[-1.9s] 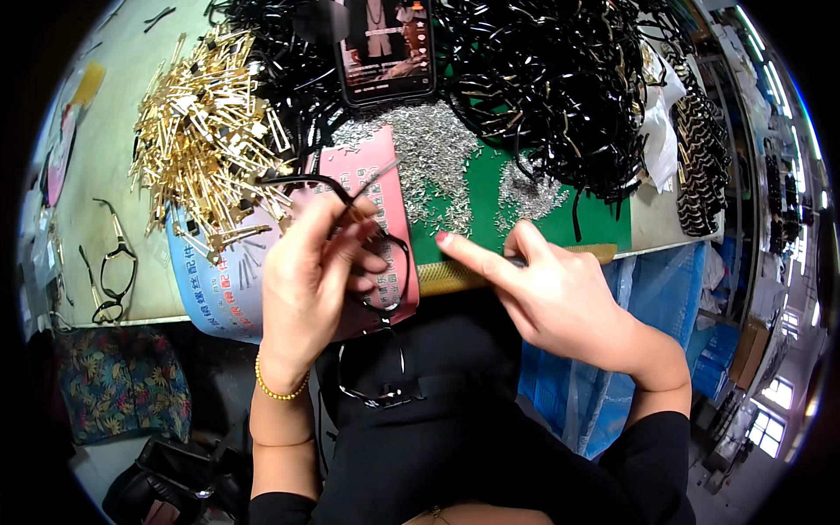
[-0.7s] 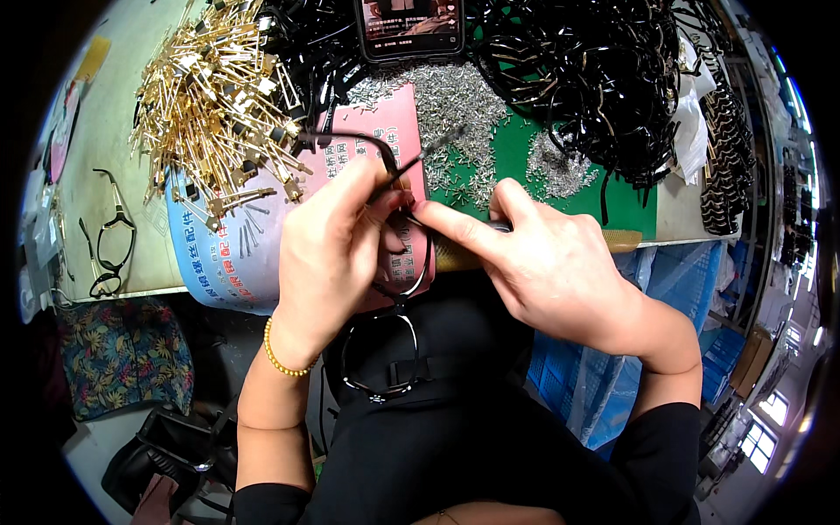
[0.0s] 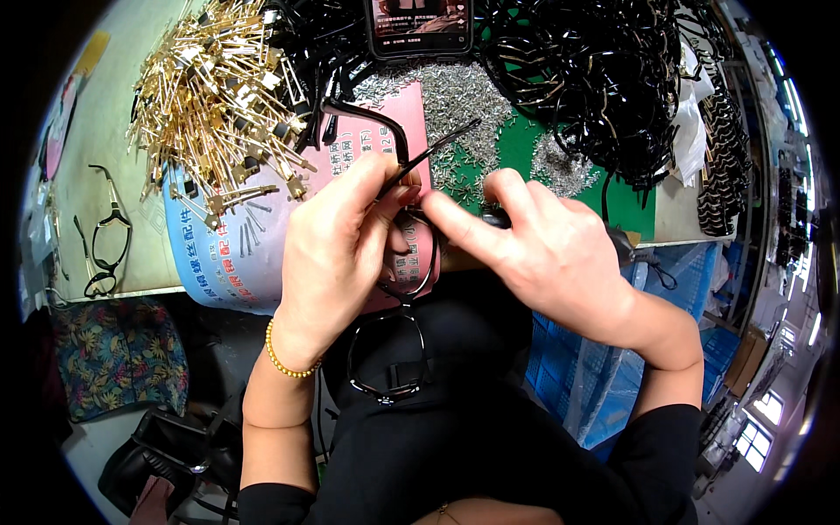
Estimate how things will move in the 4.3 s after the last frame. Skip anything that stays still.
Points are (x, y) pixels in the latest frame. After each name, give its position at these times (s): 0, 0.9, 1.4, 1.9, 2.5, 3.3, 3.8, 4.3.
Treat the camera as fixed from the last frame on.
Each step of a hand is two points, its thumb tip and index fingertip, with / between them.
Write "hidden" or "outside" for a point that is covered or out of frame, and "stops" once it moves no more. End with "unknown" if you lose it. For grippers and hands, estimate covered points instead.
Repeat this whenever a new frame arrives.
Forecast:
black eyeglass frame: (406, 304) (381, 215) (376, 206) (378, 198) (378, 164) stops
black and gold temple arm: (391, 125) (332, 42) (314, 46) (307, 38) (272, 38) (252, 59) (263, 58) (243, 57)
black and gold temple arm: (420, 157) (381, 61) (199, 302) (360, 381) (324, 336) (319, 295) (338, 351) (347, 365)
electric screwdriver: (500, 218) (530, 228) (544, 233) (546, 231) (568, 238) (595, 248) (596, 247) (599, 240)
left hand: (398, 196)/(406, 184) (353, 108)/(360, 75) (234, 279)/(235, 255) (390, 316)/(372, 319) (380, 274)/(373, 272) (366, 277)/(376, 267) (370, 275)/(373, 263) (370, 275)/(375, 260)
right hand: (481, 235)/(434, 193) (519, 221)/(502, 185) (533, 253)/(490, 203) (532, 256)/(477, 199) (487, 280)/(426, 234) (487, 281)/(417, 245) (485, 276)/(419, 240) (484, 275)/(429, 239)

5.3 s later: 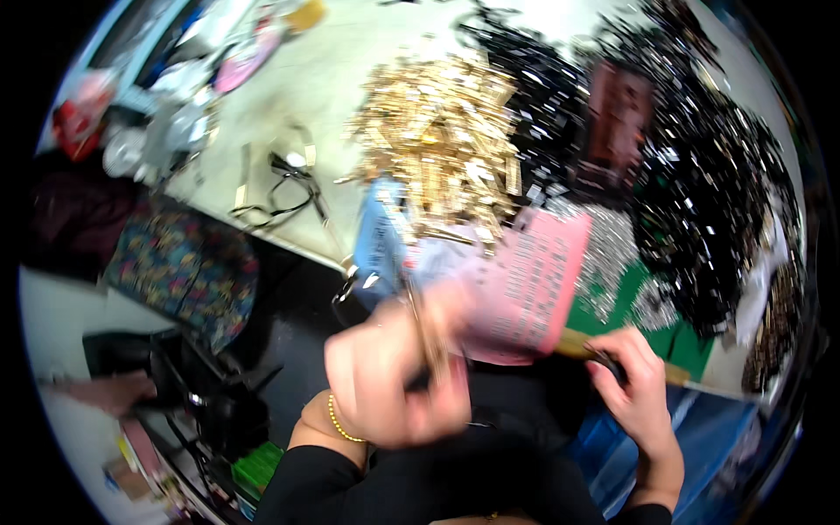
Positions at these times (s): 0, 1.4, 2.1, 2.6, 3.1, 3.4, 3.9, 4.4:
black eyeglass frame: (381, 308) (288, 174) (273, 179) stops
electric screwdriver: (612, 366) (680, 351) (701, 380) (658, 380) (647, 380) (650, 362) (630, 350) (624, 399)
black and gold temple arm: hidden hidden hidden (644, 362) (613, 359) (615, 300) (598, 290) (603, 295)
left hand: (462, 327)/(455, 295) (291, 167)/(278, 159) (360, 151)/(359, 146) (588, 373)/(594, 368) (573, 371)/(585, 363) (591, 335)/(591, 331) (574, 325)/(580, 320) (577, 329)/(587, 312)
right hand: (588, 366)/(596, 345) (674, 343)/(683, 348) (695, 357)/(697, 346) (637, 360)/(642, 357) (622, 377)/(639, 356) (638, 366)/(634, 332) (633, 362)/(626, 326) (618, 359)/(603, 321)

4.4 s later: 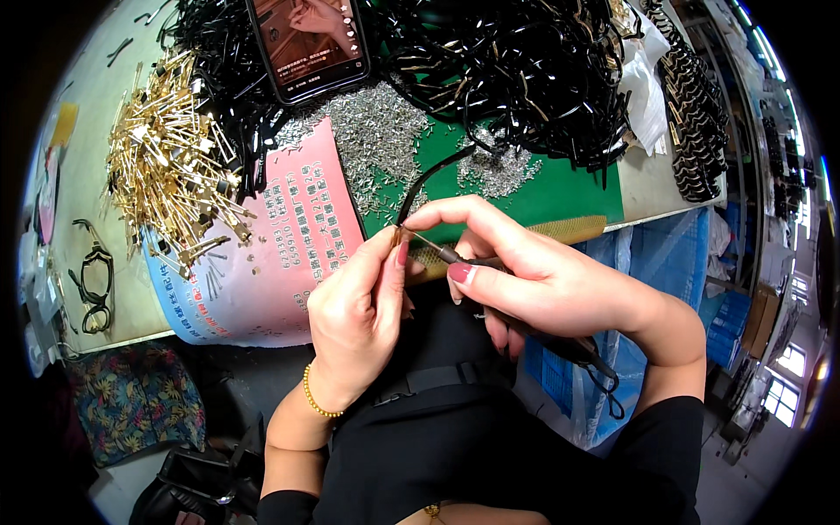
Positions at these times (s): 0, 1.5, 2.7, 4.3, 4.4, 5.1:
electric screwdriver: (505, 308) hidden (532, 279) (506, 272) stops
black and gold temple arm: (411, 196) (157, 253) (421, 367) (347, 289) (346, 290) (399, 297)
black and gold temple arm: hidden hidden (508, 256) (410, 193) (410, 193) (435, 225)
left hand: (401, 253)/(402, 226) (178, 254)/(166, 273) (458, 310)/(456, 290) (402, 254)/(408, 233) (402, 254)/(408, 233) (397, 260)/(411, 226)
right hand: (458, 268)/(423, 227) (265, 190)/(278, 175) (479, 267)/(502, 247) (481, 271)/(442, 231) (471, 277)/(433, 236) (481, 284)/(476, 228)

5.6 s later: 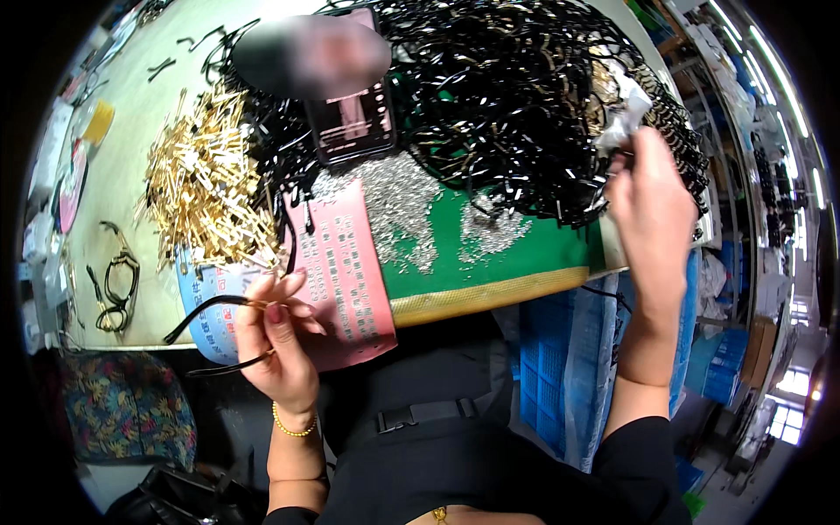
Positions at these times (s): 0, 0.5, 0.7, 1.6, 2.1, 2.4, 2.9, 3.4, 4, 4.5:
electric screwdriver: (622, 164) (451, 320) (489, 280) (472, 282) (439, 295) (439, 293) (436, 290) (432, 282) (437, 283) (476, 280)
black and gold temple arm: (239, 366) (299, 299) (323, 269) (236, 233) (309, 254) (320, 256) (297, 243) (321, 247) (330, 236) (326, 245)
black and gold temple arm: (217, 301) (307, 246) (330, 218) (213, 208) (313, 233) (326, 241) (327, 232) (331, 224) (339, 214) (334, 222)
black eyeglass frame: hidden (365, 321) (366, 307) (360, 298) (370, 358) stops
left hand: (270, 308)/(264, 271) (322, 281)/(330, 262) (339, 270)/(345, 252) (279, 227)/(282, 204) (337, 268)/(339, 262) (343, 274)/(347, 271) (338, 267)/(340, 266) (347, 269)/(345, 255) (349, 272)/(348, 258) (348, 266)/(352, 256)
right hand: (625, 166)/(630, 143) (444, 326)/(423, 292) (492, 295)/(463, 262) (477, 302)/(418, 265) (445, 318)/(382, 294) (447, 317)/(388, 291) (444, 314)/(387, 284) (438, 303)/(378, 276) (432, 294)/(378, 274) (402, 297)/(389, 245)

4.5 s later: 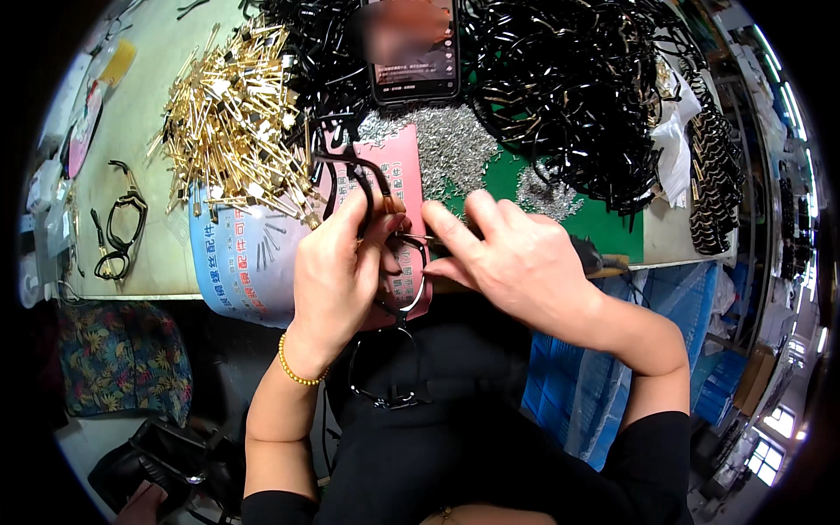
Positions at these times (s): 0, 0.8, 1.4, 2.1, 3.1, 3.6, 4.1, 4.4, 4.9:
electric screwdriver: (525, 252) (553, 257) (547, 250) (554, 252) hidden hidden hidden (568, 254) (494, 277)
black and gold temple arm: (366, 194) (212, 281) (322, 382) (329, 343) (347, 367) (341, 343) (350, 348) (349, 347) (126, 292)
black and gold temple arm: (375, 171) (319, 87) (311, 76) (275, 78) (268, 103) (274, 93) (286, 97) (291, 97) (172, 190)
black eyeglass frame: (399, 322) (380, 224) (382, 205) (377, 190) (382, 191) (387, 189) (385, 190) (388, 191) (180, 346)
left hand: (387, 221)/(394, 210) (227, 270)/(223, 245) (388, 315)/(369, 320) (379, 300)/(366, 295) (370, 290)/(379, 290) (371, 293)/(362, 291) (370, 288)/(364, 292) (379, 289)/(371, 286) (218, 279)/(199, 250)
right hand: (442, 261)/(436, 202) (538, 275)/(505, 229) (531, 269)/(494, 212) (541, 271)/(502, 223) (469, 291)/(417, 270) (471, 293)/(422, 267) (469, 295)/(421, 264) (450, 281)/(412, 246) (476, 290)/(461, 263)

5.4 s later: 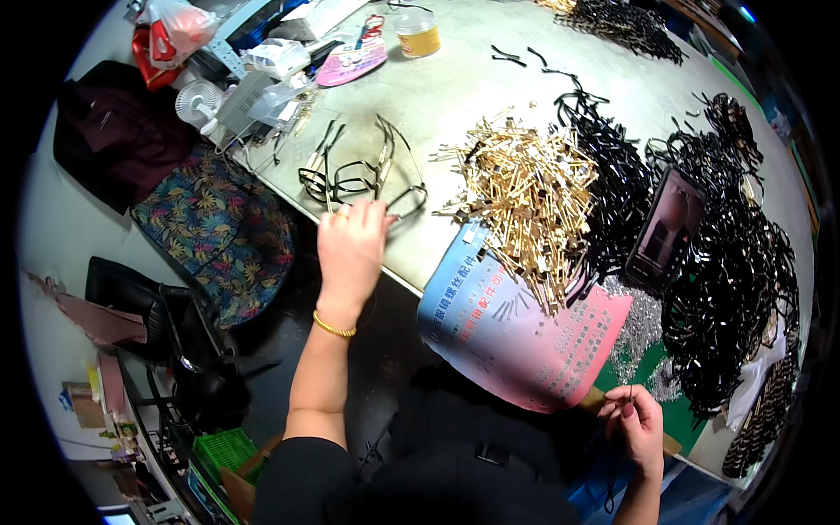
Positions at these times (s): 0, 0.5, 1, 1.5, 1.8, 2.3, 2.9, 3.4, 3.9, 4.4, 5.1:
electric screwdriver: (623, 417) (616, 428) (635, 438) (699, 424) (700, 379) (740, 444) (637, 438) (628, 458) (650, 436) (649, 433) (631, 464)
black eyeglass frame: (381, 210) (339, 187) (395, 183) stops
black and gold temple arm: hidden hidden hidden hidden hidden hidden (602, 423) (600, 443) (600, 395) (638, 378) (632, 372)
left hand: (393, 219)/(378, 215) (338, 190)/(332, 167) (494, 268)/(504, 254) (490, 218)/(505, 206) (541, 303)/(550, 293) (531, 316)/(536, 304) (582, 417)/(582, 415) (578, 435)/(581, 432) (577, 410)/(587, 404) (617, 407)/(623, 393) (608, 398)/(615, 391)
right hand: (623, 405)/(609, 396) (612, 407)/(602, 398) (604, 438)/(614, 418) (695, 412)/(701, 408) (693, 379)/(704, 379) (744, 414)/(746, 416) (607, 430)/(607, 416) (604, 454)/(609, 443) (640, 437)/(650, 418) (640, 437)/(644, 406) (634, 424)/(626, 395)

